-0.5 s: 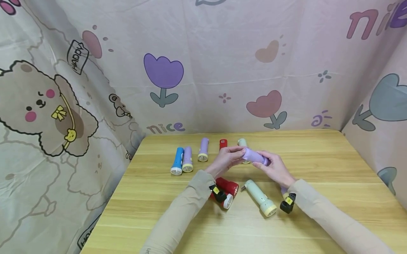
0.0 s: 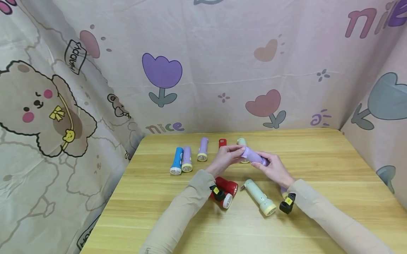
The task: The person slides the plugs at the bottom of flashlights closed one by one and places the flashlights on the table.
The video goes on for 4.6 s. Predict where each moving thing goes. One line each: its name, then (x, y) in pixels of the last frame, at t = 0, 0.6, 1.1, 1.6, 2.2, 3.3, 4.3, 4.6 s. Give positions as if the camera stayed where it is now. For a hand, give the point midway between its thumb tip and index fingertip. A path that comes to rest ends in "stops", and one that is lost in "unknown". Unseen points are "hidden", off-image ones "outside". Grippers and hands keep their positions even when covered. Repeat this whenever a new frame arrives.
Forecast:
purple flashlight: (255, 157) (254, 160) (253, 163) (250, 165) (253, 163) (261, 141) (264, 148) (265, 148)
left hand: (243, 150) (242, 149) (240, 149) (238, 150) (234, 149) (236, 153) (245, 158) (246, 158)
right hand: (249, 159) (249, 162) (248, 169) (248, 170) (251, 169) (256, 145) (259, 154) (262, 153)

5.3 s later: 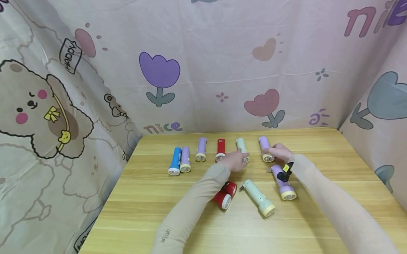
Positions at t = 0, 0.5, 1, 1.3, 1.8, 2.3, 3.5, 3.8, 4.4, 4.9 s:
left hand: (246, 159) (247, 159) (248, 158) (248, 158) (247, 159) (245, 154) (249, 170) (252, 174) stops
right hand: (264, 155) (263, 157) (263, 157) (264, 156) (264, 155) (272, 146) (281, 181) (281, 186) stops

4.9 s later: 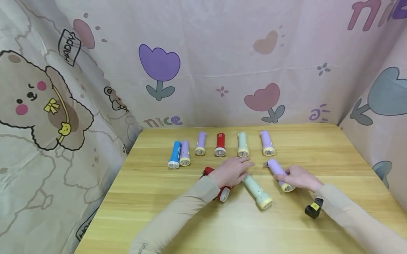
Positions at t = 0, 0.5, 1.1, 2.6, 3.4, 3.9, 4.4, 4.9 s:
purple flashlight: (280, 175) (274, 172) (265, 161) (251, 157) (256, 159) stops
left hand: (249, 170) (244, 165) (239, 156) (236, 144) (243, 153) stops
right hand: (277, 183) (271, 177) (261, 165) (248, 162) (254, 162) stops

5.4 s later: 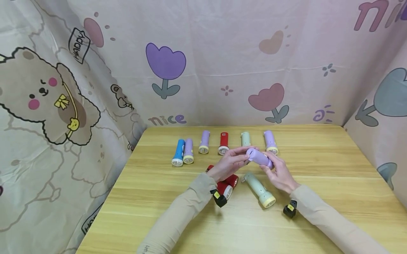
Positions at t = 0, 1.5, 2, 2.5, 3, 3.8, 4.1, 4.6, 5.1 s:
purple flashlight: (259, 158) (258, 160) (258, 162) (259, 163) (259, 163) (260, 165) (263, 164) (271, 159) (279, 147)
right hand: (258, 160) (255, 164) (256, 166) (255, 167) (255, 170) (256, 172) (259, 169) (268, 165) (277, 154)

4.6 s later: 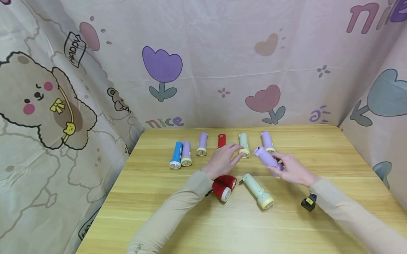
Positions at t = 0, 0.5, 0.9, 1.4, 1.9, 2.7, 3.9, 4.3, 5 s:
purple flashlight: (268, 159) (276, 148) (284, 141) (290, 136) (295, 139) (294, 144) stops
left hand: (241, 153) (240, 152) (240, 152) (248, 151) (259, 152) (261, 155) (259, 156) (257, 156) (245, 156)
right hand: (265, 165) (274, 155) (281, 143) (287, 137) (293, 142) (292, 146) (294, 150) (294, 148) (275, 145)

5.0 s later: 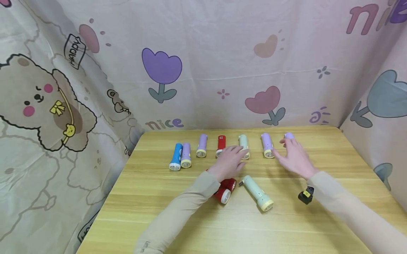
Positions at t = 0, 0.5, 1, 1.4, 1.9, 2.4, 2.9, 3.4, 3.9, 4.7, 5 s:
pale green flashlight: (258, 193) (258, 193) (258, 193) (258, 193) (258, 193) (258, 191) (261, 186) (262, 179) (262, 174) (259, 169) (259, 169)
left hand: (244, 157) (236, 162) (235, 171) (235, 172) (236, 173) (236, 171) (235, 165) (236, 158) (238, 153) (244, 154) (245, 154)
right hand: (275, 146) (258, 167) (251, 188) (250, 196) (251, 199) (254, 197) (255, 190) (256, 182) (255, 175) stops

